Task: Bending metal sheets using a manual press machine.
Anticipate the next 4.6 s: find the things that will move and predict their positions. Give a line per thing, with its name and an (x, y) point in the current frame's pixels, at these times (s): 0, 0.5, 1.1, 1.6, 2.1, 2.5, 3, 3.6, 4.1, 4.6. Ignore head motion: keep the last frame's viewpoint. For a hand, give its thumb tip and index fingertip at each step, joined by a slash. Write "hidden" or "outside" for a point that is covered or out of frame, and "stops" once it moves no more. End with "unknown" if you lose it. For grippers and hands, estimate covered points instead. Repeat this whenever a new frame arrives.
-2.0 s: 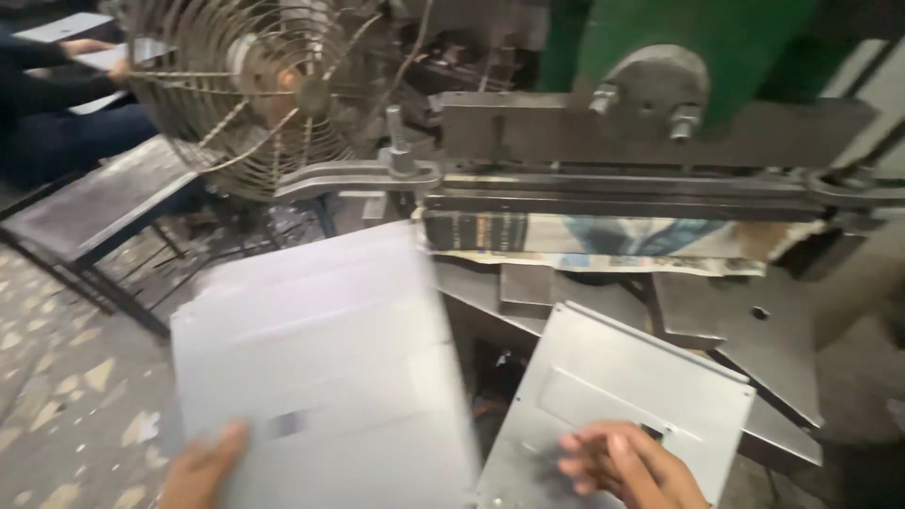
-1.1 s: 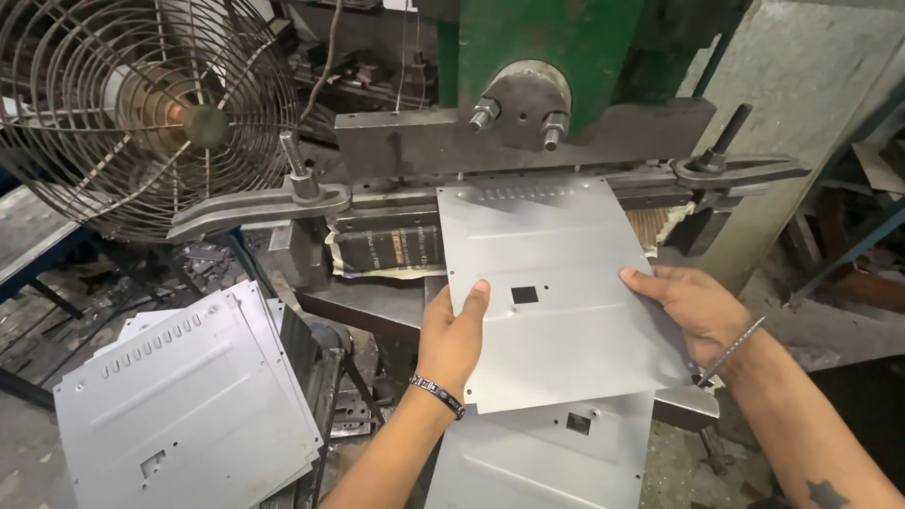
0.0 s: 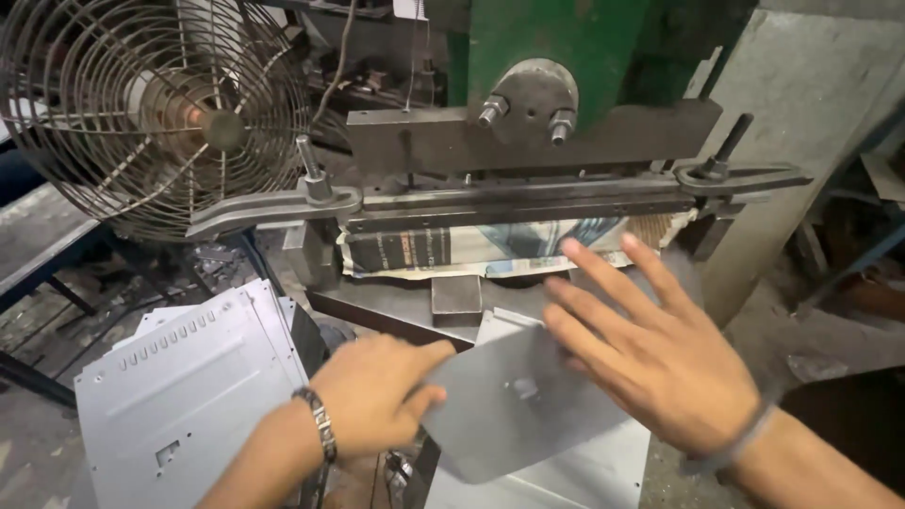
grey vented metal sheet: (523, 400) (559, 343) (556, 293) (563, 300) (554, 429) (548, 433) (545, 461) stops
grey vented metal sheet: (191, 410) (191, 410) (191, 410) (191, 410) (191, 410) (191, 410) (151, 452) (395, 378) (565, 298) (570, 302)
left hand: (441, 397)/(439, 374) (445, 326)/(393, 305) (467, 299)/(471, 325) (468, 303)/(474, 315) (471, 445)/(432, 401) (462, 428)/(443, 410) (193, 425)/(138, 416) (272, 403)/(294, 377) (477, 279)/(486, 293) (478, 281)/(485, 289)
right hand: (570, 382)/(550, 305) (640, 332)/(633, 344) (628, 278)/(622, 292) (643, 278)/(639, 288) (633, 479)/(683, 458) (611, 484)/(636, 484) (671, 448)/(683, 440) (570, 361)/(532, 374) (631, 272)/(625, 279) (631, 275)/(625, 280)

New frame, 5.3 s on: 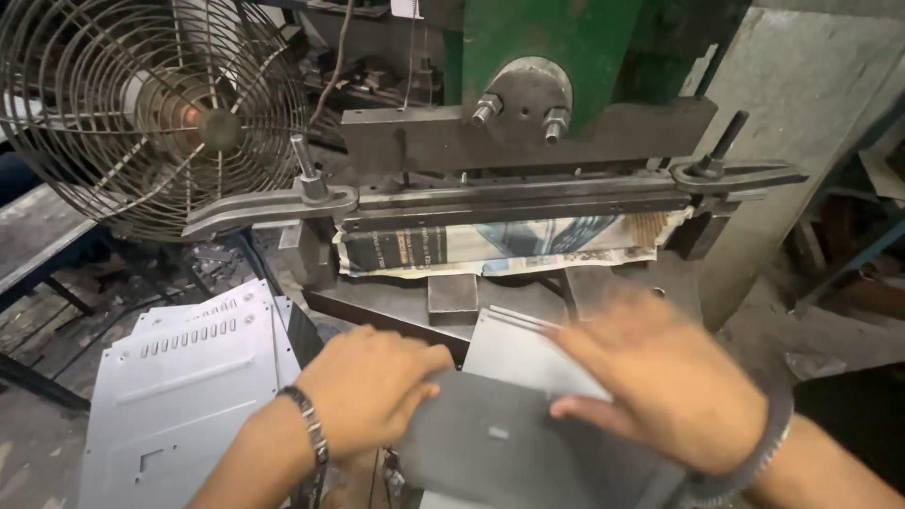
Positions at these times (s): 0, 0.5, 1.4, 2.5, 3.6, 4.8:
grey vented metal sheet: (530, 452) (516, 423) (558, 289) (545, 385) (539, 420) (518, 466)
grey vented metal sheet: (184, 417) (184, 417) (184, 417) (184, 417) (184, 417) outside
left hand: (436, 393)/(438, 373) (442, 366)/(418, 312) (477, 321)/(493, 319) (460, 426)/(432, 378) (484, 393)/(475, 390) (81, 508)/outside
right hand: (556, 388)/(546, 303) (586, 430)/(579, 411) (623, 285)/(607, 300) (626, 428)/(658, 409) (622, 451)/(623, 440) (634, 443)/(641, 429)

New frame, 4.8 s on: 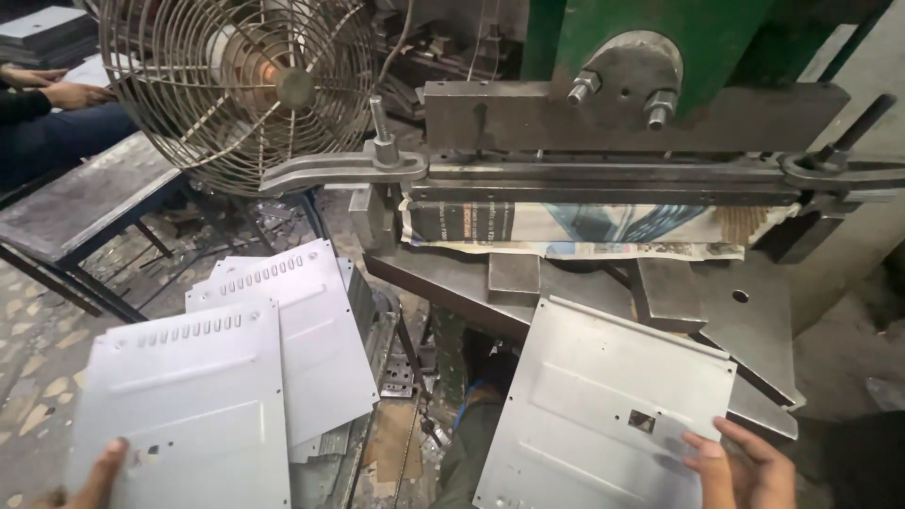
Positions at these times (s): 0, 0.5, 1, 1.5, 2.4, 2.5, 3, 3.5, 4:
grey vented metal sheet: (181, 431) (611, 300) (661, 278) (661, 280) (658, 324) (665, 288) (655, 277) (657, 274) (642, 340)
left hand: (180, 423)/(154, 431) (503, 293)/(519, 295) (561, 268)/(567, 289) (561, 276)/(569, 284) (544, 284)/(494, 256) (554, 267)/(546, 258) (555, 254)/(565, 249) (559, 253)/(566, 247) (540, 328)/(531, 299)
right hand: (713, 443)/(720, 430) (695, 299)/(666, 307) (734, 265)/(719, 270) (734, 264)/(728, 268) (713, 288)/(686, 302) (729, 253)/(694, 267) (713, 236)/(687, 255) (717, 235)/(690, 250) (722, 350)/(748, 337)

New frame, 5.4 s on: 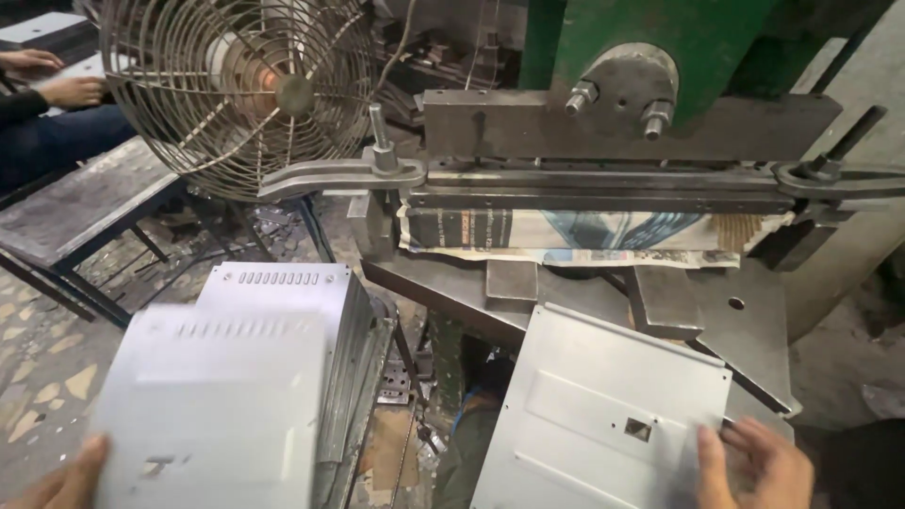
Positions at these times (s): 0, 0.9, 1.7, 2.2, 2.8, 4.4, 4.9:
grey vented metal sheet: (205, 431) (685, 277) (704, 362) (677, 355) (693, 278) (614, 426) (608, 434)
grey vented metal sheet: (276, 294) (276, 294) (276, 294) (276, 294) (276, 294) (276, 294) (251, 362)
left hand: (146, 401)/(143, 361) (554, 259)/(566, 262) (544, 437)/(550, 403) (513, 299)/(463, 262) (559, 264)/(570, 269) (475, 366)/(450, 343) (204, 418)/(130, 436)
right hand: (703, 430)/(738, 426) (730, 270)/(716, 278) (635, 334)/(651, 247) (680, 336)/(679, 338) (720, 255)/(706, 270) (697, 466)/(731, 464) unknown

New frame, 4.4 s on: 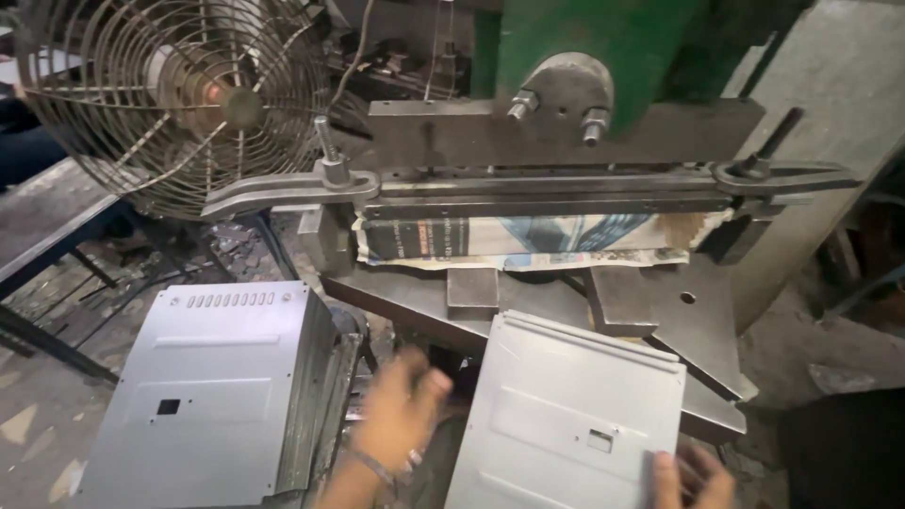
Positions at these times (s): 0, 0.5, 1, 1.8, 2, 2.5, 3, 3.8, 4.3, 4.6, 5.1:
grey vented metal sheet: (201, 392) (204, 394) (164, 409) (113, 477) (261, 402) (619, 281) (627, 276) (637, 396) (606, 280) (603, 274) (601, 273)
left hand: (442, 377)/(415, 356) (155, 457)/(70, 484) outside/(21, 505) outside (141, 493)/(152, 442) (522, 262)/(526, 258) (522, 261)/(524, 252) (468, 332)/(491, 305) (487, 241)/(497, 271) (488, 234)/(496, 267) (489, 234)/(499, 266)

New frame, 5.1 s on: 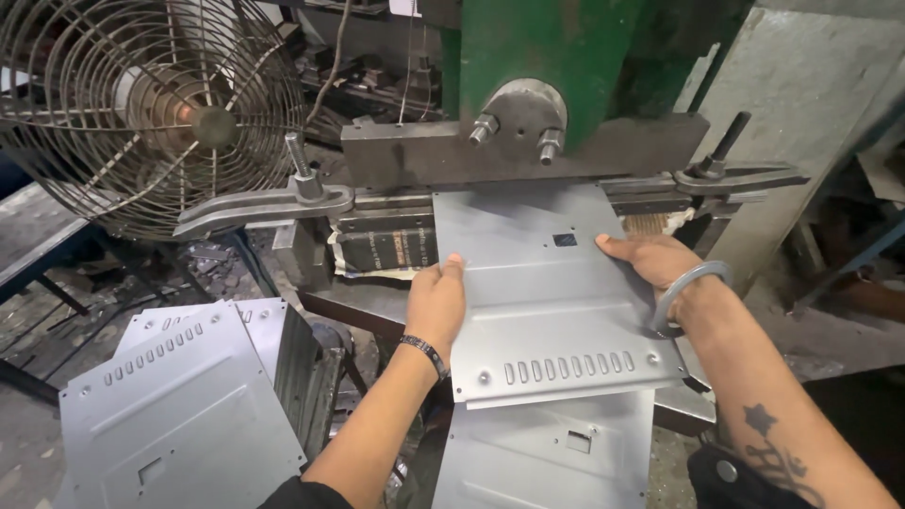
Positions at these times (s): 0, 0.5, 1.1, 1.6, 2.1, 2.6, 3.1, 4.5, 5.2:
grey vented metal sheet: (549, 294) (532, 321) (540, 434) (539, 437) (527, 457) (534, 455) (525, 456) (508, 457) (522, 455)
stack of grey metal sheets: hidden hidden hidden (539, 442) (526, 462) (534, 460) (525, 461) (508, 462) (522, 460)
left hand: (454, 256)/(466, 286) (452, 317)/(450, 301) (471, 429)/(462, 415) (479, 425)/(470, 436) (473, 423)/(460, 410) (484, 418)/(479, 411) (463, 414)/(442, 410) (432, 425)/(419, 447) (459, 394)/(456, 412)
right hand: (601, 239)/(595, 255) (605, 316)/(600, 314) (608, 468)/(612, 456) (604, 453)/(599, 460) (604, 474)/(598, 493) (599, 477)/(595, 477) unknown

